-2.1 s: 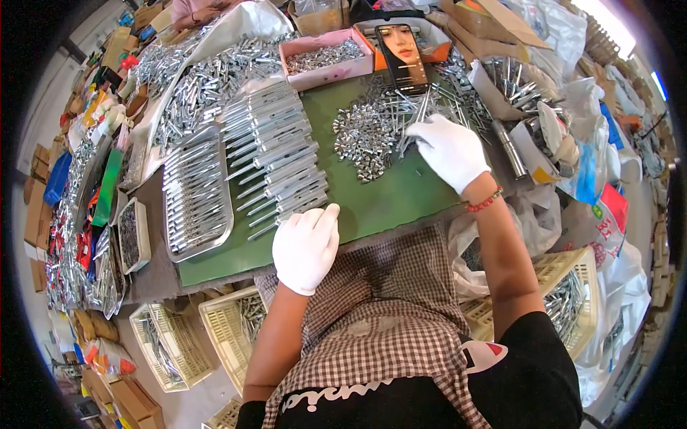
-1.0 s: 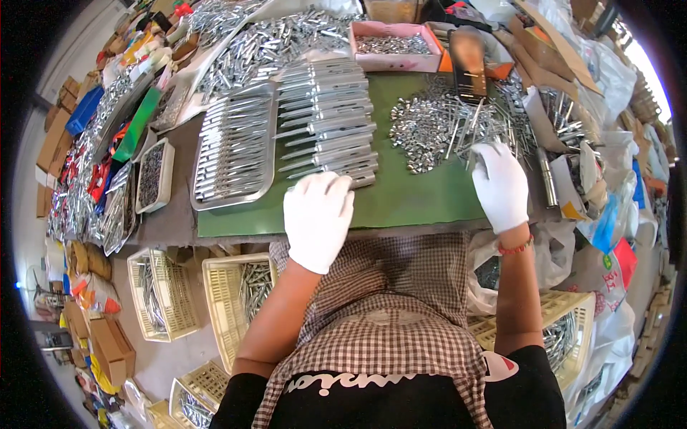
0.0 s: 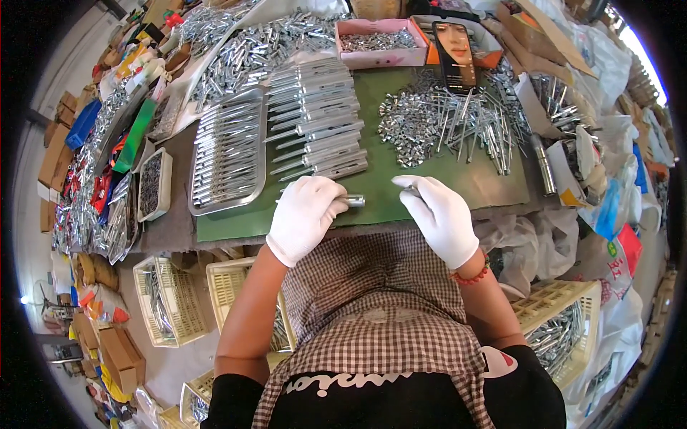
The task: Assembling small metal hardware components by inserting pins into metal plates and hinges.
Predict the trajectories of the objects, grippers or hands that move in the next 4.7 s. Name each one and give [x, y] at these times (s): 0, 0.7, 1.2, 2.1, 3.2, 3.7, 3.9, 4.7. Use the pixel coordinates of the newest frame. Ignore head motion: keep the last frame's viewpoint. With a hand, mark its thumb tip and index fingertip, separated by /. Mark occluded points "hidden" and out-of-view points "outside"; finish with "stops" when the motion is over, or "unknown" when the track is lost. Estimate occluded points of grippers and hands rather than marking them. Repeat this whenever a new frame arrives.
silver metal tube assembly: [341, 202] [358, 192] [390, 204] [379, 207] [382, 211] [390, 207] stops
small dark metal hand tool: [413, 191] [418, 191] [422, 185] [423, 193] [433, 196] [433, 138] [422, 183] [426, 162]
left hand: [345, 208]/[340, 195] [361, 204]/[355, 189] [382, 218]/[376, 198] [372, 214]/[384, 197] [373, 218]/[384, 204] [377, 215]/[384, 203] stops
right hand: [408, 197]/[401, 182] [407, 196]/[397, 183] [415, 187]/[399, 185] [409, 204]/[408, 194] [416, 200]/[419, 190] [429, 145]/[427, 136] [414, 184]/[411, 174] [417, 166]/[421, 160]

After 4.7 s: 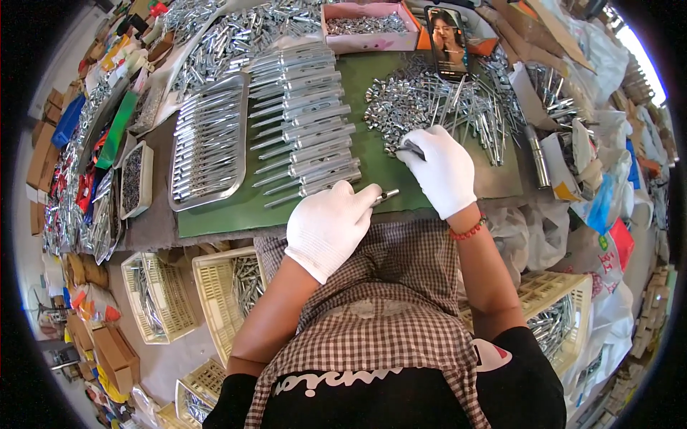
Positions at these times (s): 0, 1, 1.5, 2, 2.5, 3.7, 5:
silver metal tube assembly: [378, 198] [379, 200] [384, 196] [388, 195] [384, 196] [385, 190] [395, 197]
small dark metal hand tool: [414, 150] [405, 194] [401, 194] [425, 153] [423, 152] [447, 170] [458, 134]
left hand: [364, 208]/[371, 195] [368, 207]/[373, 194] [369, 211]/[378, 192] [372, 210]/[377, 192] [374, 206]/[375, 195] [379, 202]/[381, 186] [395, 208]/[398, 185]
right hand: [405, 154]/[409, 148] [394, 195]/[395, 188] [394, 197]/[401, 190] [441, 128]/[409, 155] [433, 139]/[401, 167] [428, 166]/[423, 149] [448, 132]/[460, 134]

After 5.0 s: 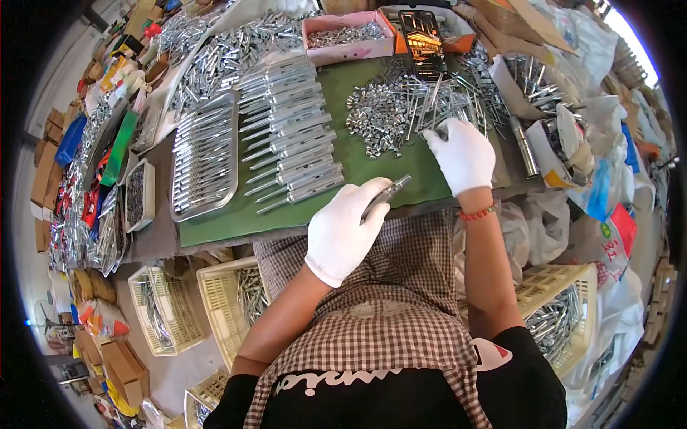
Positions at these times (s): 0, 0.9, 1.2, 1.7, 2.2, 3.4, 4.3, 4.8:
silver metal tube assembly: [380, 197] [370, 173] [365, 164] [377, 159] [389, 144] [391, 167] [392, 166] [390, 161]
small dark metal hand tool: [441, 133] [431, 159] [448, 159] [434, 127] [446, 119] [446, 149] [466, 148] [461, 154]
thin metal rod with thick end: hidden [399, 107] [368, 132] [391, 125] [410, 116] [427, 116] [416, 118] [418, 123]
left hand: [381, 208]/[382, 186] [395, 173]/[390, 158] [386, 159]/[386, 163] [396, 157]/[398, 158] [407, 139]/[408, 142] [407, 148]/[417, 150] [408, 146]/[417, 147] [414, 151]/[410, 159]
right hand: [431, 132]/[444, 133] [446, 154]/[437, 148] [424, 149]/[424, 145] [430, 126]/[441, 126] [438, 120]/[451, 122] [450, 148]/[448, 142] [448, 142]/[444, 137] [442, 144]/[441, 136]

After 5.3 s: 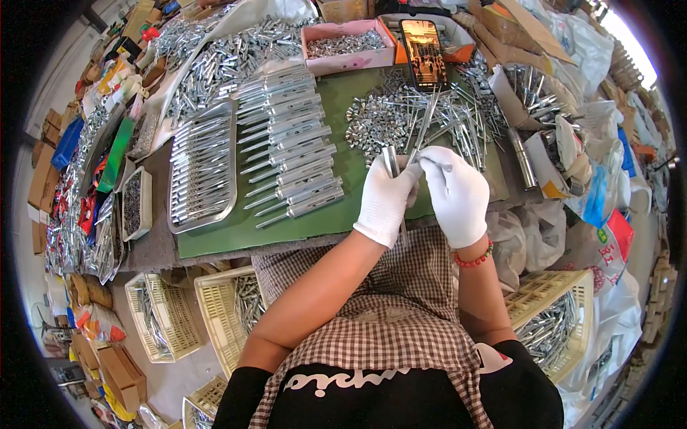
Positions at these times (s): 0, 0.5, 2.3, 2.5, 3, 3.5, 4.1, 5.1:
silver metal tube assembly: [392, 168] [396, 172] [427, 187] [407, 212] [288, 272] [302, 279] [241, 230] [373, 237]
small dark metal hand tool: [443, 168] [455, 144] hidden hidden hidden hidden [256, 156] [439, 219]
thin metal rod with thick end: [423, 131] [432, 147] hidden hidden hidden hidden hidden hidden
thin metal rod with thick end: hidden hidden hidden hidden hidden hidden [232, 182] [406, 202]
left hand: [418, 165]/[414, 169] [419, 170]/[415, 169] [431, 196]/[432, 179] [433, 209]/[428, 210] [292, 268]/[312, 256] [306, 285]/[318, 272] [256, 233]/[260, 225] [379, 249]/[370, 223]
right hand: [425, 163]/[425, 158] [436, 133]/[440, 135] [592, 176]/[589, 146] [456, 196]/[443, 153] [212, 165]/[212, 155] [197, 150]/[200, 141] [231, 176]/[227, 170] [400, 218]/[412, 155]

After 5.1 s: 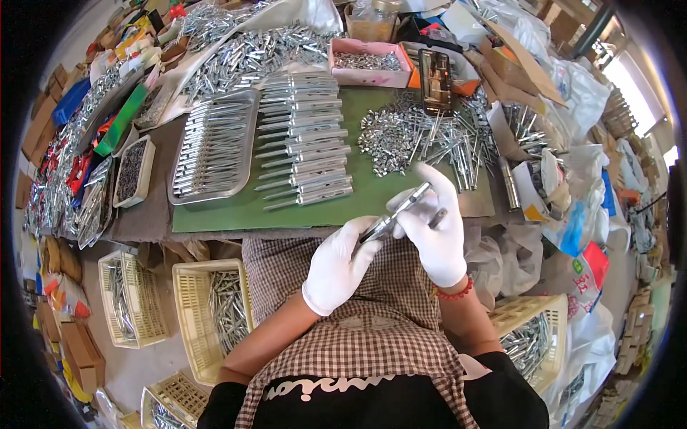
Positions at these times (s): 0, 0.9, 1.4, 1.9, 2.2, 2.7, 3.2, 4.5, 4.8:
silver metal tube assembly: [375, 231] [383, 236] [377, 249] [355, 239] [386, 232] [383, 229] [385, 221] [389, 214] [388, 214]
small dark metal hand tool: [437, 219] [438, 234] [420, 253] [435, 234] [421, 223] [426, 222] [455, 205] [419, 208] [408, 211]
thin metal rod with thick end: [409, 202] [413, 214] [391, 243] hidden hidden hidden hidden hidden hidden
left hand: [378, 244]/[372, 220] [388, 249]/[382, 228] [387, 265]/[379, 238] [369, 254]/[361, 231] [380, 246]/[378, 221] [373, 236]/[391, 219] [372, 227]/[385, 216] [375, 222]/[383, 212] [376, 221]/[384, 209]
right hand: [403, 214]/[418, 162] [402, 227]/[418, 186] [384, 255]/[390, 233] [418, 235]/[407, 210] [413, 221]/[394, 217] [408, 223]/[405, 226] [441, 199]/[449, 200] [411, 212]/[413, 203] [397, 214]/[404, 208]

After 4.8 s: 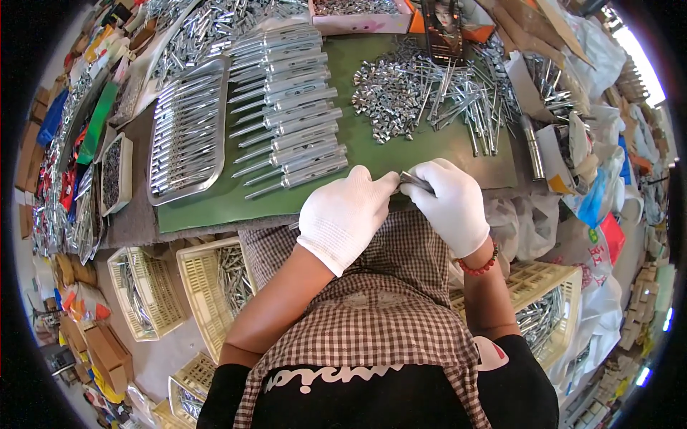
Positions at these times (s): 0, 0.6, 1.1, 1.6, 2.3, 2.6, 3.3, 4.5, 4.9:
silver metal tube assembly: [312, 172] [312, 172] [312, 172] [312, 172] [312, 172] [312, 172] [312, 172] [354, 189] [363, 189]
small dark metal hand tool: [418, 182] [412, 147] [423, 184] [412, 185] [446, 148] [442, 163] [435, 138] [402, 170] [409, 173]
left hand: [381, 196]/[389, 181] [383, 197]/[391, 183] [382, 196]/[389, 183] [383, 198]/[389, 185] [386, 198]/[392, 182] [385, 196]/[382, 188] [280, 237]/[275, 217] [348, 203]/[353, 175] [350, 197]/[366, 179]
right hand: [405, 186]/[413, 179] [414, 150]/[414, 142] [414, 186]/[411, 175] [407, 186]/[406, 177] [462, 125]/[438, 156] [452, 139]/[427, 170] [426, 144]/[413, 138] [390, 175]/[383, 178] [391, 183]/[391, 178]

